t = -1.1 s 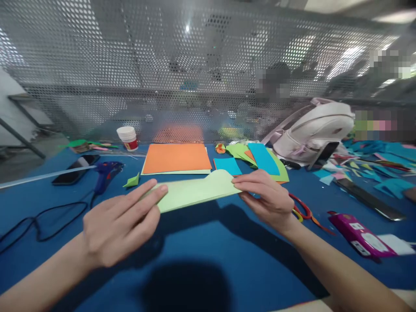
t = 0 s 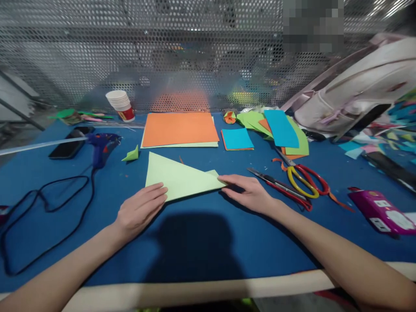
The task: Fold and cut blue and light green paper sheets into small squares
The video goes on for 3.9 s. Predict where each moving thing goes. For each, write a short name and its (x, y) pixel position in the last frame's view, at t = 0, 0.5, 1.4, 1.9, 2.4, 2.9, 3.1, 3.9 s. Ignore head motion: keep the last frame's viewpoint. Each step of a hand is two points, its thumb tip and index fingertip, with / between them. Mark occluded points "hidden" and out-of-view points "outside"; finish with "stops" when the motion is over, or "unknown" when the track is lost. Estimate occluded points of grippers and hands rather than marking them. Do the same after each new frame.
light green folded paper sheet: (177, 179) (177, 183) (178, 187) stops
left hand: (163, 201)/(171, 199) (167, 205)/(174, 203) (165, 210)/(167, 212) (161, 214)/(164, 221) (156, 219)/(164, 220) (207, 245)/(203, 214) (207, 245)/(202, 212) (181, 252)/(176, 220)
right hand: (225, 188)/(217, 180) (208, 198)/(202, 198) (210, 203)/(202, 203) (211, 203)/(202, 203) (211, 204)/(203, 203) (210, 206)/(203, 205) (210, 207)/(202, 204) (213, 203)/(202, 203)

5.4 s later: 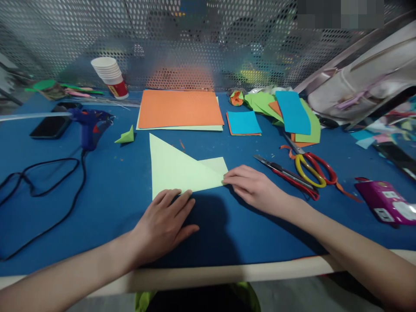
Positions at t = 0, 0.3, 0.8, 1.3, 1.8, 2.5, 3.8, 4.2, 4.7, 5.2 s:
light green folded paper sheet: (177, 171) (179, 170) (180, 171) (179, 171) (180, 172) (172, 162) (170, 169) stops
left hand: (198, 223)/(195, 201) (202, 221)/(201, 197) (200, 229)/(200, 201) (194, 235)/(193, 203) (163, 210)/(167, 198) (200, 181)/(211, 177) (208, 183)/(212, 183) (213, 187)/(212, 183) (218, 193)/(212, 182) (218, 194)/(211, 182)
right hand: (231, 183)/(221, 184) (236, 188)/(225, 189) (242, 193)/(227, 187) (207, 227)/(206, 186) (236, 184)/(228, 179) (227, 185)/(219, 182) (232, 190)/(225, 194) stops

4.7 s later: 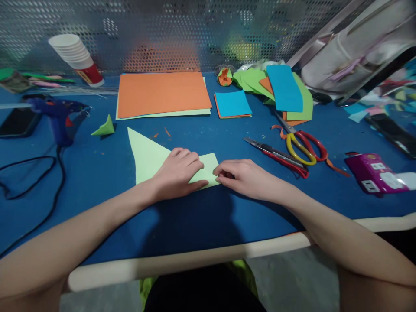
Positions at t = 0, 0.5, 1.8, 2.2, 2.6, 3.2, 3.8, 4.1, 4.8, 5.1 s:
light green folded paper sheet: (153, 160) (153, 160) (155, 161) (162, 173) (165, 174) (163, 176) (169, 190) (166, 179) (160, 177) (158, 177)
left hand: (206, 181)/(200, 169) (206, 182)/(200, 169) (198, 187)/(199, 189) (170, 217)/(182, 208) (172, 243)/(172, 210) (154, 251)/(150, 220) (171, 170)/(171, 153) (160, 163)/(145, 140) (130, 147)/(130, 134) (127, 148)/(123, 139)
right hand: (219, 176)/(216, 180) (217, 177)/(215, 181) (225, 185)/(211, 186) (221, 188)/(213, 187) (196, 243)/(184, 197) (213, 226)/(207, 188) (178, 184)/(168, 165) (187, 200)/(183, 167) (188, 182)/(179, 159) (180, 177)/(175, 147)

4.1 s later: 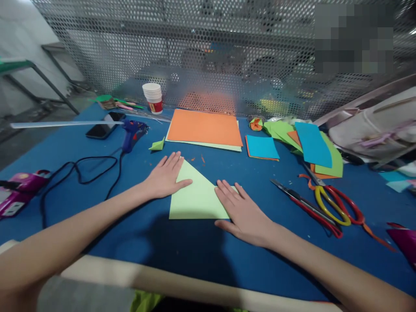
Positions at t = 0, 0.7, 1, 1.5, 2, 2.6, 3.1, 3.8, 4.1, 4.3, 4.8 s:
light green folded paper sheet: (195, 198) (193, 194) (193, 194) (213, 141) (191, 190) (183, 193) (186, 191) (188, 197) (188, 196) (190, 197) (208, 186)
red and black utility knife: (308, 208) (308, 208) (308, 208) (308, 208) (308, 208) (295, 197) (307, 205) (271, 187) (263, 184) (262, 187) (277, 178)
left hand: (193, 182)/(184, 159) (179, 164)/(178, 153) (180, 165)/(175, 157) (155, 145)/(161, 145) (175, 182)/(181, 166) (170, 175)/(183, 166) (172, 174)/(173, 178) (176, 190)/(190, 197) (187, 186)/(177, 197) (189, 189)/(186, 187) (206, 180)/(216, 178)
right hand: (213, 223)/(212, 191) (217, 206)/(211, 183) (211, 200)/(211, 172) (242, 179)/(238, 182) (204, 225)/(202, 205) (297, 200)/(285, 190) (307, 212)/(300, 199) (275, 197)/(267, 184) (264, 191)/(257, 180) (263, 193)/(257, 182) (272, 185)/(264, 173)

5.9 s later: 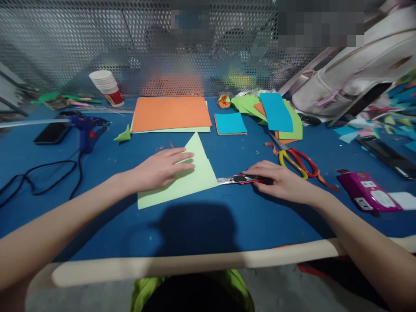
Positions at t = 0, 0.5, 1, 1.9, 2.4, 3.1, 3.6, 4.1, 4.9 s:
light green folded paper sheet: (188, 176) (192, 162) stops
red and black utility knife: (247, 179) (245, 180) (244, 182) (239, 187) (236, 190) (223, 193) (216, 194) (208, 197) (195, 202)
left hand: (176, 174)/(193, 169) (188, 193)/(204, 181) (188, 195)/(204, 180) (188, 198)/(203, 180) (188, 199)/(204, 180) (186, 188)/(203, 181) (186, 188)/(203, 182) unknown
right hand: (255, 183)/(240, 177) (252, 184)/(240, 179) (252, 185)/(239, 180) (247, 192)/(234, 183) (242, 195)/(229, 186) (233, 199)/(220, 190) (226, 201)/(214, 192) (218, 204)/(205, 195) (204, 208)/(192, 199)

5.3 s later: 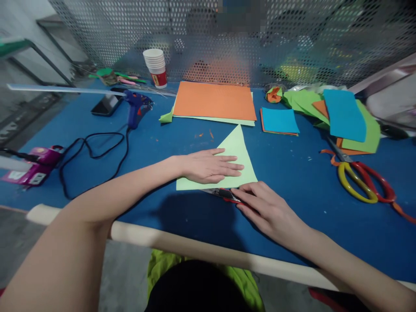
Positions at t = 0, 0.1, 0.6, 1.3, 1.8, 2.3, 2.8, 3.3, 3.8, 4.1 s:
light green folded paper sheet: (232, 154) (233, 154) (231, 155) (232, 155) (231, 155) (231, 154) (231, 155) (227, 171) (221, 163) (222, 175)
red and black utility knife: (233, 196) (233, 196) (226, 197) (220, 197) (214, 197) (213, 197) (210, 199) (246, 207) (253, 205) (253, 205)
light green paper strip: hidden hidden hidden hidden hidden hidden hidden hidden (221, 174) (246, 147)
left hand: (225, 180)/(242, 176) (225, 181)/(242, 177) (225, 181)/(242, 176) (225, 182)/(242, 178) (225, 182)/(241, 177) (225, 182)/(242, 180) (224, 182)/(241, 179) (230, 173)/(244, 161) (227, 144)/(231, 138) (223, 129)/(228, 130)
right hand: (240, 204)/(228, 194) (239, 203)/(227, 193) (233, 205)/(223, 194) (224, 204)/(216, 194) (220, 205)/(211, 195) (218, 204)/(208, 195) (214, 207)/(205, 198) (263, 210)/(248, 200) (243, 166)/(237, 158) (283, 141)/(292, 146)

